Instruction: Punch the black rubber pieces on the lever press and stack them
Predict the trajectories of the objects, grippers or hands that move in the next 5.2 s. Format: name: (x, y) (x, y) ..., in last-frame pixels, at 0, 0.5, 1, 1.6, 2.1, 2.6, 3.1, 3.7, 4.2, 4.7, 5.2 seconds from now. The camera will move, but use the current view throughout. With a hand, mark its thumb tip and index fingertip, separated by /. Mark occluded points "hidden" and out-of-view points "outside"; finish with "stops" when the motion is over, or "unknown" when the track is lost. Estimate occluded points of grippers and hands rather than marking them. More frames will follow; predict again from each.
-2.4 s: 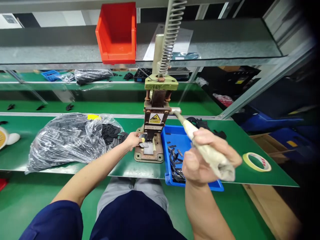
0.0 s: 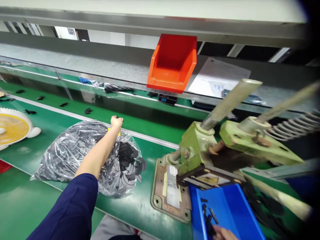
tape-wrapped press lever: (280, 197) (280, 197) (280, 197) (280, 197) (280, 197) (280, 197) (280, 197) (280, 197) (260, 210) (240, 222) (233, 213)
small black strip: hidden (195, 236) outside outside (174, 238) (176, 223) (170, 179) hidden hidden hidden hidden

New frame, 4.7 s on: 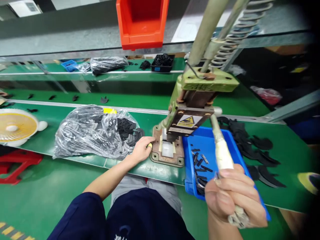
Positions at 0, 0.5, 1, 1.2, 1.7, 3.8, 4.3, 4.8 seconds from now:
curved black rubber piece: hidden hidden hidden hidden (131, 146) (175, 141) (174, 141) (171, 143)
left hand: (148, 145)/(155, 140) (128, 151)/(132, 147) (127, 151)/(130, 150) (126, 151)/(129, 149) (127, 149)/(129, 148) (167, 140)/(160, 137) (165, 141)/(158, 140) (162, 139)/(159, 136)
right hand: (223, 191)/(222, 199) (221, 194)/(220, 199) (218, 193)/(219, 200) (216, 192)/(219, 200) (213, 188)/(218, 198) unknown

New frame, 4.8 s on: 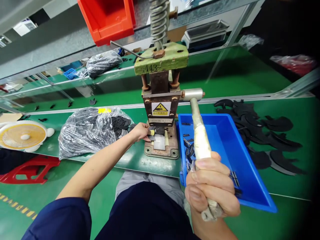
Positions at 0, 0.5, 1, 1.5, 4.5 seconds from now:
curved black rubber piece: (151, 135) (144, 135) (139, 136) (139, 136) (153, 136)
left hand: (154, 132)/(151, 130) (149, 129)/(148, 129) (123, 138)/(126, 136) (120, 142)/(121, 140) (153, 133)/(151, 128)

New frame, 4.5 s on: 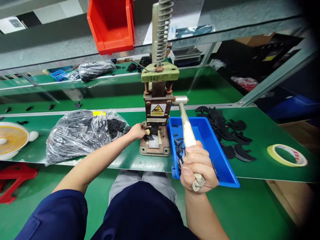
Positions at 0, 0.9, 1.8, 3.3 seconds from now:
tape-wrapped press lever: (189, 137) (243, 102) stops
curved black rubber piece: (150, 135) (137, 142) (138, 151) (143, 157)
left hand: (148, 134)/(146, 130) (142, 143)/(141, 138) (146, 148)/(145, 147) (150, 157)/(145, 154)
right hand: (183, 165)/(186, 170) (151, 148)/(152, 139) (150, 148)/(149, 147) (152, 155)/(150, 152)

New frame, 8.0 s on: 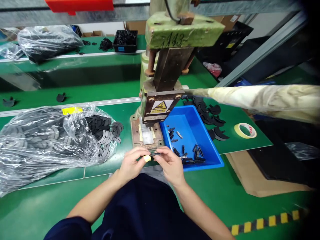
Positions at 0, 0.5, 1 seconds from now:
small black strip: (153, 155) (152, 163) (142, 133)
left hand: (149, 157)/(152, 156) (144, 165)/(152, 162) (139, 135)/(141, 136)
right hand: (154, 157)/(156, 151) (152, 163)/(152, 159) (165, 163)/(163, 166)

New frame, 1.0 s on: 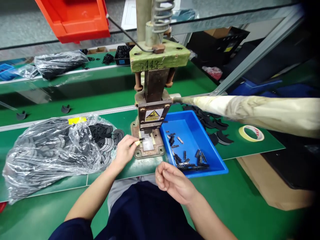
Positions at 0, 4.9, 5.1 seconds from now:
tape-wrapped press lever: (250, 110) (185, 136) (187, 135)
left hand: (138, 142)/(140, 143) (142, 135)/(137, 136) (110, 137)/(110, 136)
right hand: (162, 170)/(161, 173) (189, 175)/(195, 180) (188, 174)/(195, 182)

